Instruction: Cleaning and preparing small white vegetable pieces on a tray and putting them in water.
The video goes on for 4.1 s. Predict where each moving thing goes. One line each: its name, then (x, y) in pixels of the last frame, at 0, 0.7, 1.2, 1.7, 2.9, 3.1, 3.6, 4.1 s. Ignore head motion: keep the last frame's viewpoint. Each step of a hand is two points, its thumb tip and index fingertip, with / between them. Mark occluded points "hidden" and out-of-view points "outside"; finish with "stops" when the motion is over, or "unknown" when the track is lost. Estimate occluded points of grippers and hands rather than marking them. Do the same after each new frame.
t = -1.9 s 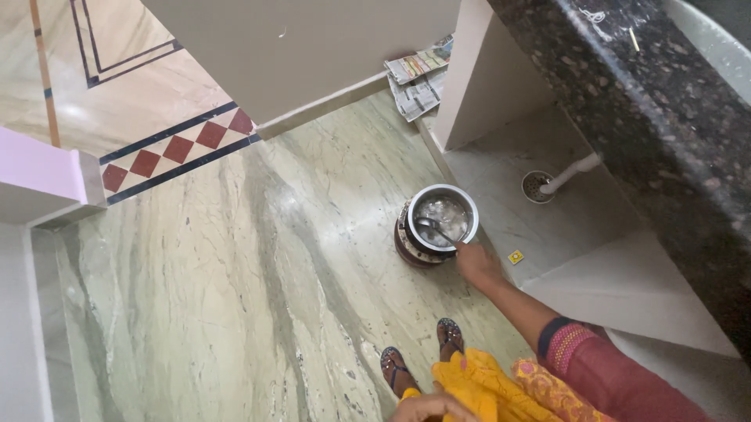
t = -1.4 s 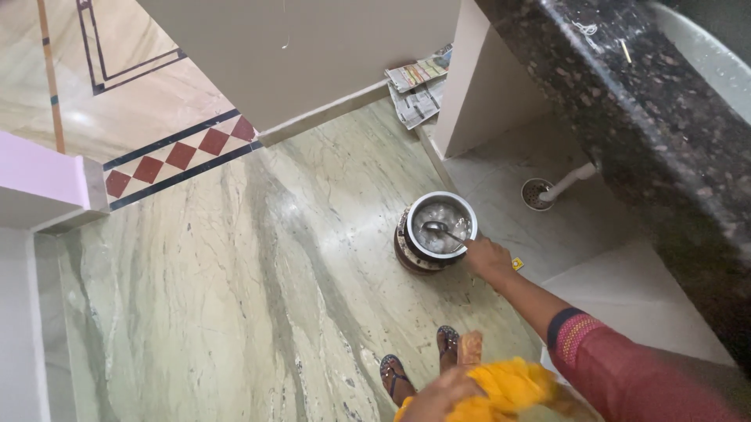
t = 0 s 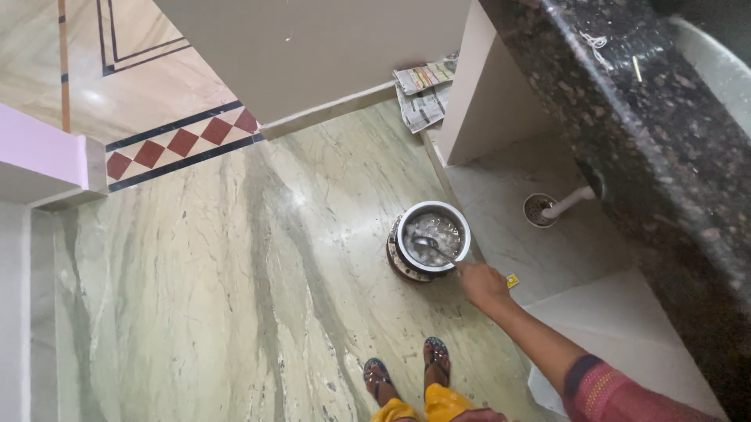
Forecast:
left hand: outside/(476, 416) (393, 248)/(381, 230) (396, 248)/(384, 232) (394, 250)/(383, 232) (395, 253)/(384, 235) stops
right hand: (462, 275)/(456, 266) (470, 278)/(469, 275) (458, 265)/(452, 251) (471, 280)/(468, 278) (469, 284)/(462, 278) (458, 278)/(453, 274) (471, 285)/(469, 280) (456, 266)/(454, 255)

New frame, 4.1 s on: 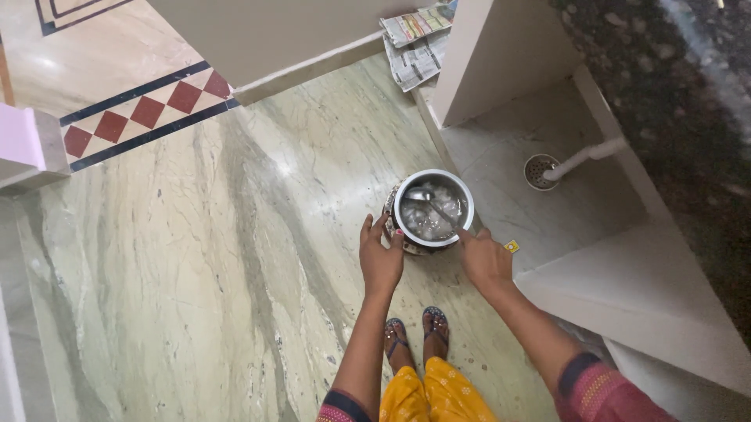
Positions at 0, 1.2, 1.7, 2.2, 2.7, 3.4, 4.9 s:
steel ladle: (445, 217) (463, 226) (441, 217) (451, 237) (453, 212) (438, 223) (457, 225)
right hand: (463, 242)/(460, 229) (488, 254)/(481, 248) (460, 240)/(457, 231) (473, 259)/(469, 256) (472, 233)/(467, 223) (456, 243)/(453, 234) (481, 246)/(470, 236)

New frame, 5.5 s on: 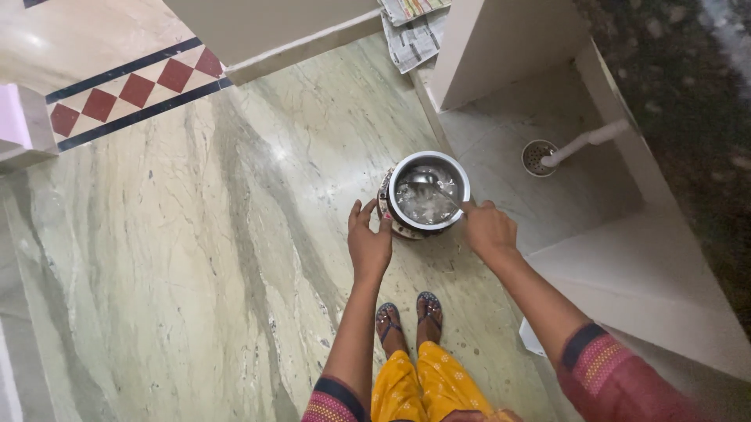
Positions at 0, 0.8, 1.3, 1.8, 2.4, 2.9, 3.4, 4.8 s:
steel ladle: (448, 197) (441, 197) (453, 220) (448, 194) (442, 223) (456, 199) (437, 225) (455, 203)
right hand: (467, 218)/(462, 206) (461, 220)/(458, 209) (472, 239)/(468, 229) (466, 218)/(462, 206) (461, 242)/(459, 234) (475, 221)/(466, 210) (455, 246)/(459, 242) (475, 226)/(470, 216)

